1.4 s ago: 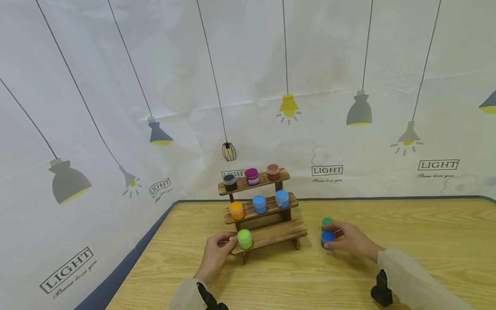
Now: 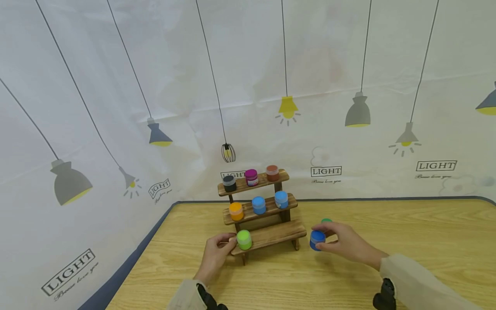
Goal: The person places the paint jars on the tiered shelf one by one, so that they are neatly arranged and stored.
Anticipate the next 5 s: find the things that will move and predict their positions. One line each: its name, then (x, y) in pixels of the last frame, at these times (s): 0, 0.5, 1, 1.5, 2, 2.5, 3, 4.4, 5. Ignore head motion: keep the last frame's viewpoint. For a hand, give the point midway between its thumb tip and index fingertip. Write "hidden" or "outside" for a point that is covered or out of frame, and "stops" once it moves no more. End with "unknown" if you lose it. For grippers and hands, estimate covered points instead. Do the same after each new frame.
dark blue paint jar: (317, 240) (298, 239) (277, 235) (269, 233) stops
right hand: (310, 232) (293, 232) (273, 229) (266, 226) (264, 228) (264, 229) (267, 228) (314, 219) (326, 214)

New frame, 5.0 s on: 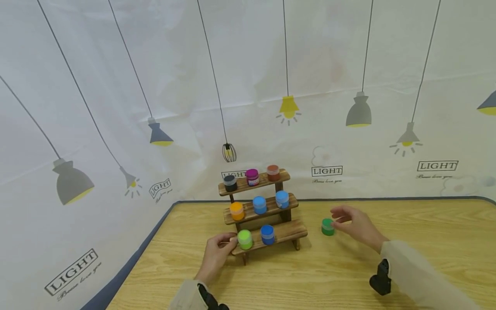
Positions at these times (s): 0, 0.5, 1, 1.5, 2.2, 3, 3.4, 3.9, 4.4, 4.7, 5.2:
dark green paint jar: (328, 226) (328, 226) (328, 226) (328, 226) (329, 227) (324, 229) (318, 229) (306, 228) (296, 226) stops
right hand: (327, 214) (323, 218) (322, 221) (322, 222) (323, 223) (318, 224) (313, 224) (301, 222) (292, 220) (290, 220) (288, 224)

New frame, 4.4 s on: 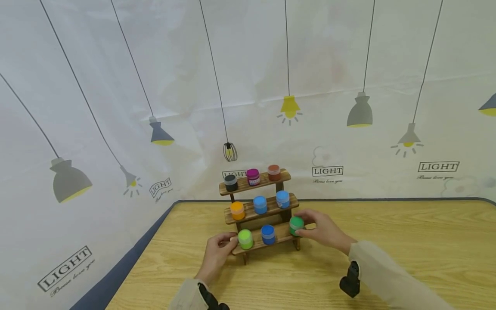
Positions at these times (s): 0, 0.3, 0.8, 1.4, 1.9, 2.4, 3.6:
left hand: (239, 231) (239, 232) (239, 230) (239, 230) (239, 230) (239, 231) (230, 226)
right hand: (293, 220) (291, 220) (289, 224) (289, 225) (292, 223) (315, 225) (356, 220)

